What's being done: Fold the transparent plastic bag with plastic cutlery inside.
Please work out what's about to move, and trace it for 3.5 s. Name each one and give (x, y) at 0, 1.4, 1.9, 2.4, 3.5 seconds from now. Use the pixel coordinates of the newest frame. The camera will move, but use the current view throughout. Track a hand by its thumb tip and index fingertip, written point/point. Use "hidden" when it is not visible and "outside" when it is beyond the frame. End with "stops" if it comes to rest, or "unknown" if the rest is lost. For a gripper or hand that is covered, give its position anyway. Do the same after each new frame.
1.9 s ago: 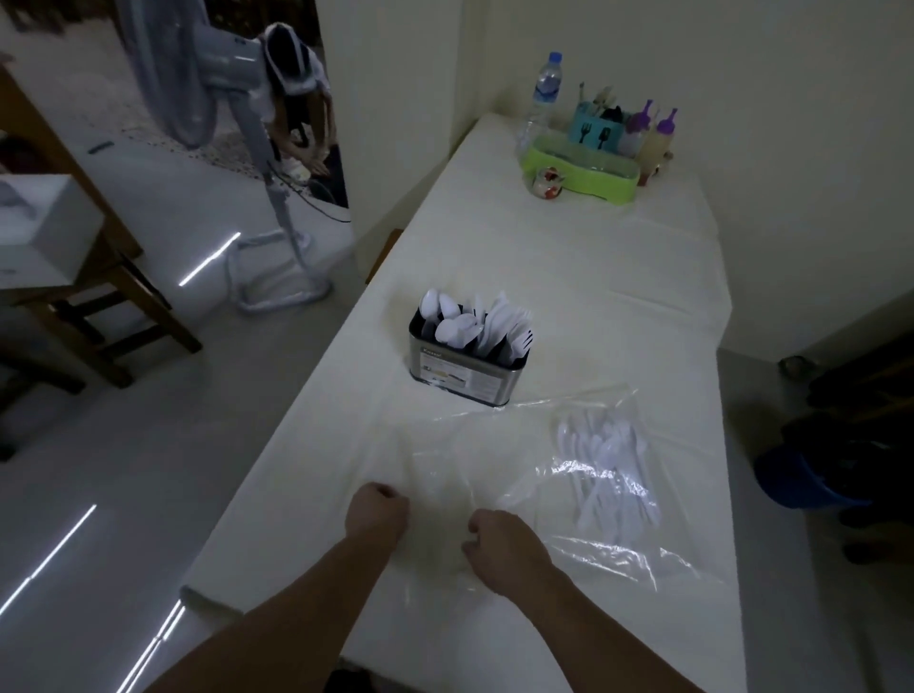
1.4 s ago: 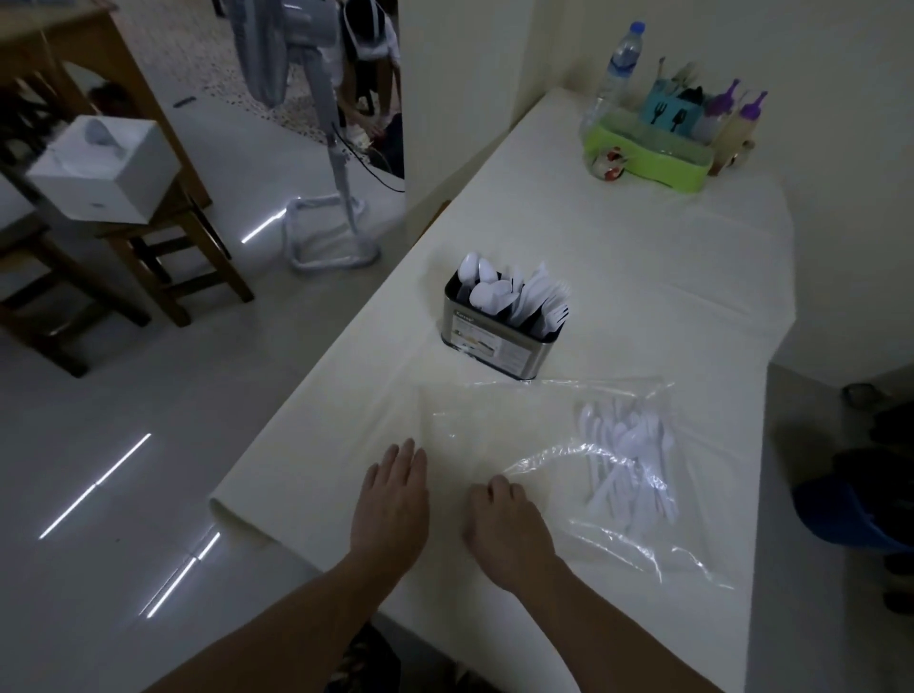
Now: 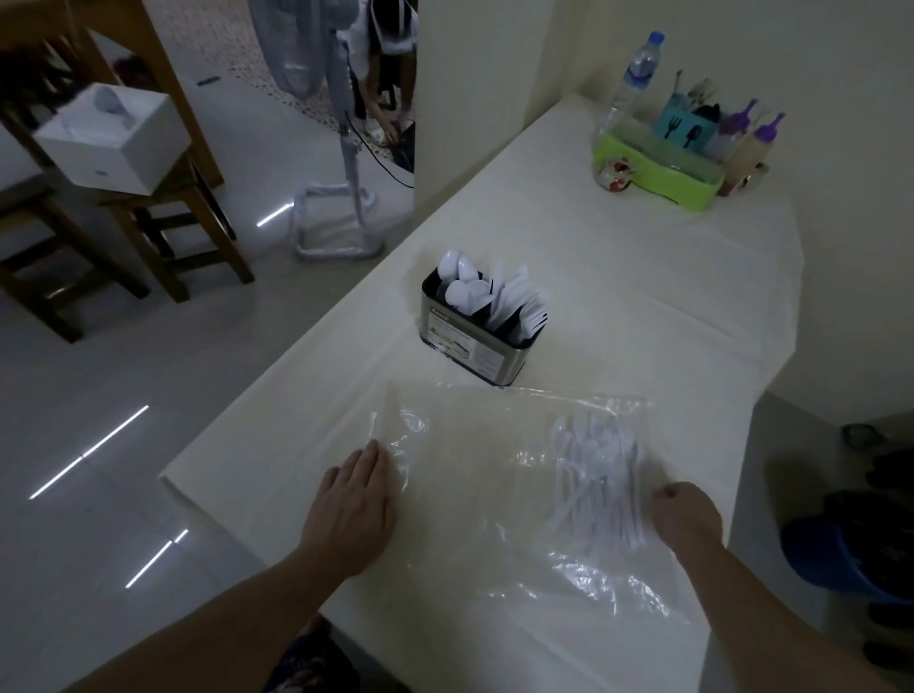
large transparent plastic bag: (521, 500) (510, 488) (519, 486) (515, 475) (514, 468)
pile of white plastic cutlery: (600, 479) (560, 480) (470, 486) (397, 508) (372, 499)
right hand: (662, 493)/(665, 501) (661, 454)/(645, 462) (672, 426)/(661, 436) (648, 377)/(635, 393) (664, 352)/(655, 362)

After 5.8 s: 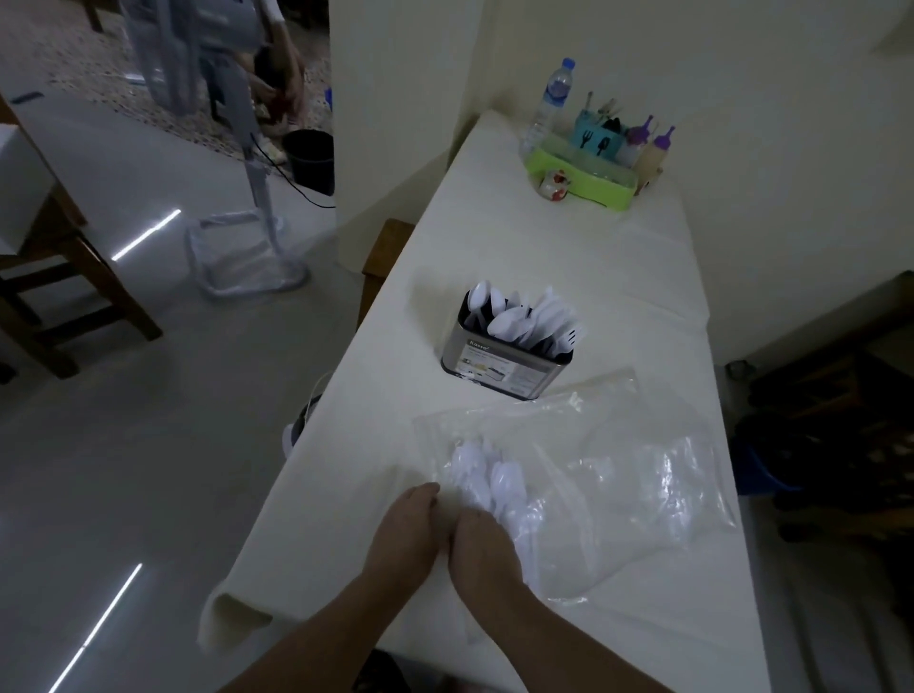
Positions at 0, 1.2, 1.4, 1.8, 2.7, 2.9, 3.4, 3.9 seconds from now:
left hand: (424, 506)/(428, 478) (445, 506)/(443, 533) (453, 513)/(449, 543) (453, 513)/(450, 541) (433, 573)/(448, 558) (431, 575)/(443, 557) (507, 544)/(518, 547) (507, 563)/(548, 547)
right hand: (453, 526)/(448, 523) (471, 528)/(476, 524) (472, 528)/(475, 520) (496, 563)/(494, 537) (524, 525)/(520, 537) (540, 542)/(531, 551) (552, 538)/(542, 548) (565, 530)/(552, 540)

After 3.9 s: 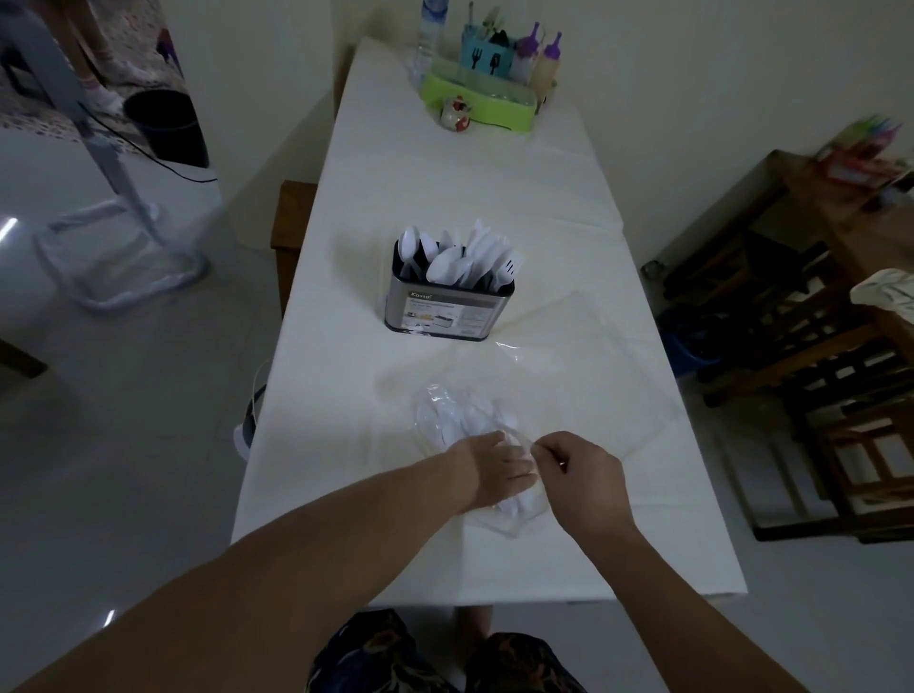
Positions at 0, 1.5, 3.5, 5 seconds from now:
large transparent plastic bag: (543, 403) (549, 409) (566, 418) (583, 359)
pile of white plastic cutlery: (474, 436) (430, 421) (376, 420) (383, 427)
left hand: (497, 494)/(530, 469) (433, 470)/(434, 482) (398, 512)/(433, 443) (521, 345)/(521, 344)
right hand: (545, 449)/(534, 461) (508, 440)/(504, 449) (646, 452)/(648, 464) (662, 332)/(658, 325)

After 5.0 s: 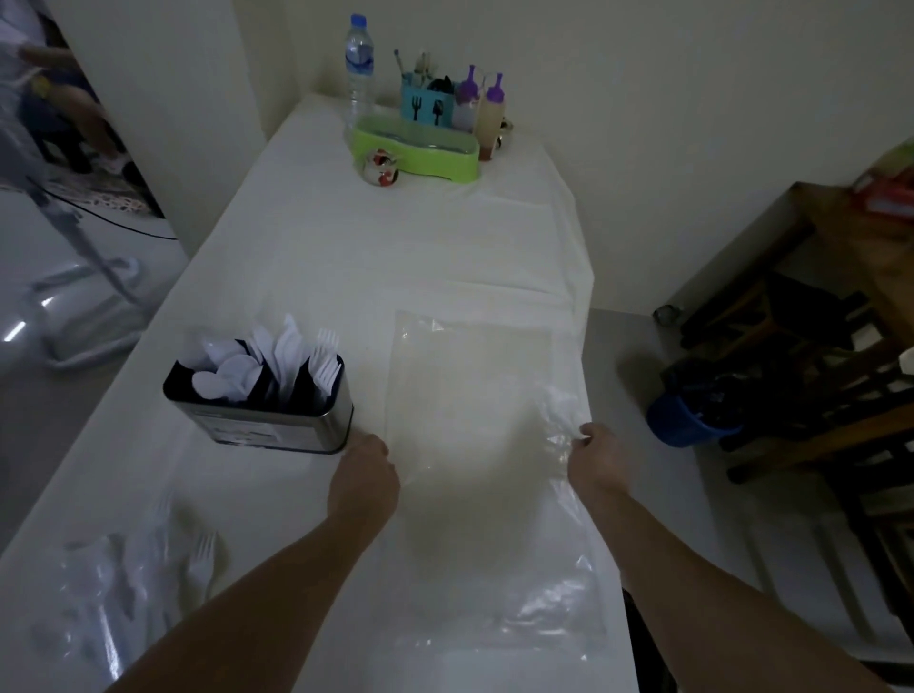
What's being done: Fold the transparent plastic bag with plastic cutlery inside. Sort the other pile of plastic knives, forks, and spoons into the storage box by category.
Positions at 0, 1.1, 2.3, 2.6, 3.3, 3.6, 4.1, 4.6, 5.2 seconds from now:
large transparent plastic bag: (483, 472) (509, 429) stops
pile of white plastic cutlery: (129, 593) (129, 593) (118, 596) (117, 600) (130, 592) (148, 593) (145, 592) (125, 582) (138, 603)
left hand: (381, 462)/(385, 458) (309, 515)/(307, 487) (75, 654)/(57, 684) (57, 654)/(46, 658) (80, 639)/(89, 661) (91, 634)/(104, 639) (87, 634)/(98, 646) (77, 615)/(86, 648) (24, 633)/(42, 652)
right hand: (584, 441)/(584, 428) (419, 490)/(436, 462) (98, 663)/(149, 642) (131, 660)/(152, 656) (159, 653)/(158, 657) (207, 628)/(216, 628) (216, 635)/(225, 638) (110, 655)/(112, 656) (181, 624)/(191, 627)

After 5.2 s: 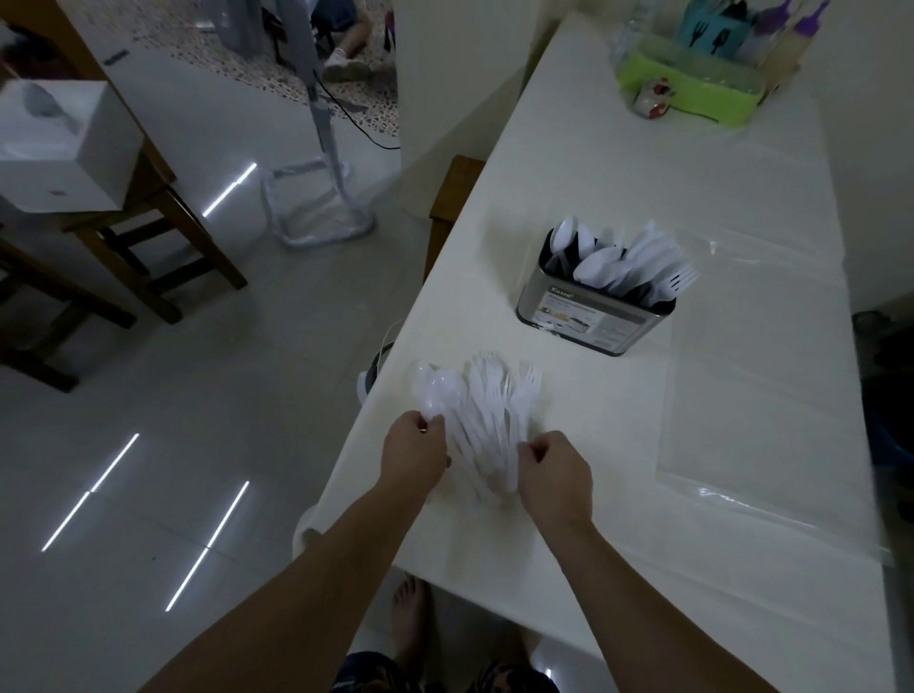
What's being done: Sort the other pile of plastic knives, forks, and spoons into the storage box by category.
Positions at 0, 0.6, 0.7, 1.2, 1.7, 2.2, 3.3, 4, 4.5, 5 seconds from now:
pile of white plastic cutlery: (486, 421) (479, 403) (478, 402) (476, 402) (477, 406) (483, 408) (484, 410) (494, 411) stops
bunch of white plastic spoons: (440, 397) (422, 395) (418, 396) (405, 406) (411, 406) (421, 399) (408, 405) (418, 396) (387, 402) (411, 395)
left hand: (433, 414)/(440, 431) (414, 419)/(422, 435) (410, 419)/(417, 437) (403, 422)/(413, 438) (414, 418)/(425, 428) (436, 410)/(439, 431) (417, 417)/(424, 422) (437, 405)/(441, 423) (409, 427)/(416, 415) (434, 393)/(432, 419)
right hand: (527, 444)/(528, 450) (468, 439)/(478, 428) (466, 436)/(478, 426) (470, 428)/(482, 429) (487, 432)/(488, 436) (465, 449)/(467, 464) (496, 443)/(500, 461) (438, 443)/(437, 466) (485, 442)/(490, 456) (443, 426)/(441, 439)

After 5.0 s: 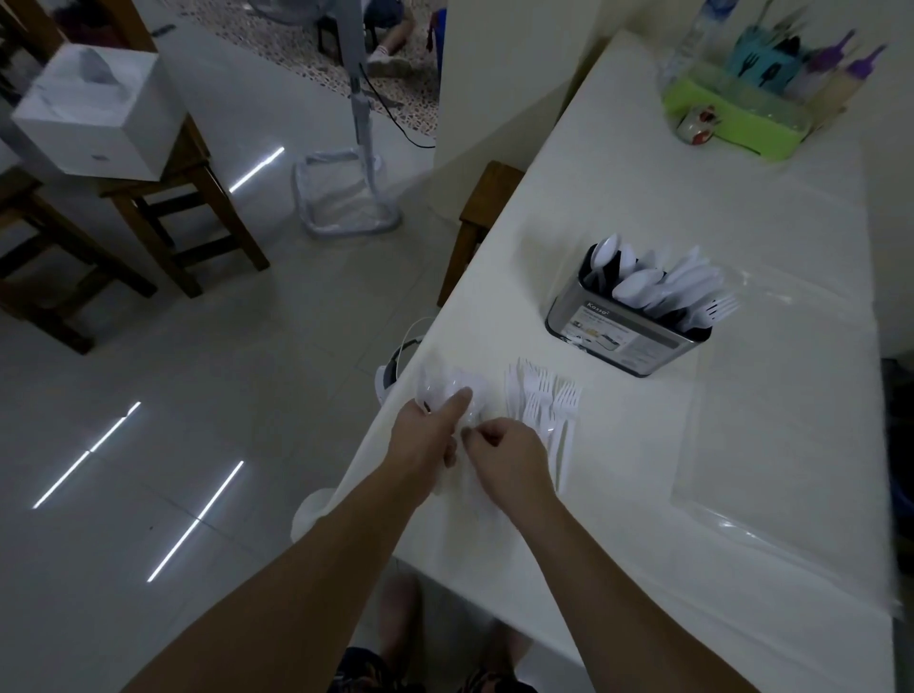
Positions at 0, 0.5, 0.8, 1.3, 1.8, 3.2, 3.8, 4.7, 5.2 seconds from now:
pile of white plastic cutlery: (543, 414) (543, 414) (543, 414) (543, 414) (543, 414) (518, 424) (547, 450) stops
bunch of white plastic spoons: (440, 394) (416, 396) (399, 397) (399, 396) (395, 400) (400, 406) (408, 408) (501, 397) (536, 378)
left hand: (464, 395)/(458, 421) (430, 403)/(438, 423) (427, 401)/(427, 409) (435, 398)/(429, 412) (419, 412)/(417, 415) (428, 418)/(426, 425) (440, 418)/(438, 424) (521, 422)/(523, 425) (559, 391)/(560, 387)
right hand: (469, 428)/(466, 441) (467, 427)/(463, 431) (483, 439)/(491, 445) (440, 453)/(435, 463) (466, 474)/(479, 478) (490, 458)/(492, 455) (483, 454)/(487, 458) (502, 383)/(530, 363) (559, 357)/(561, 365)

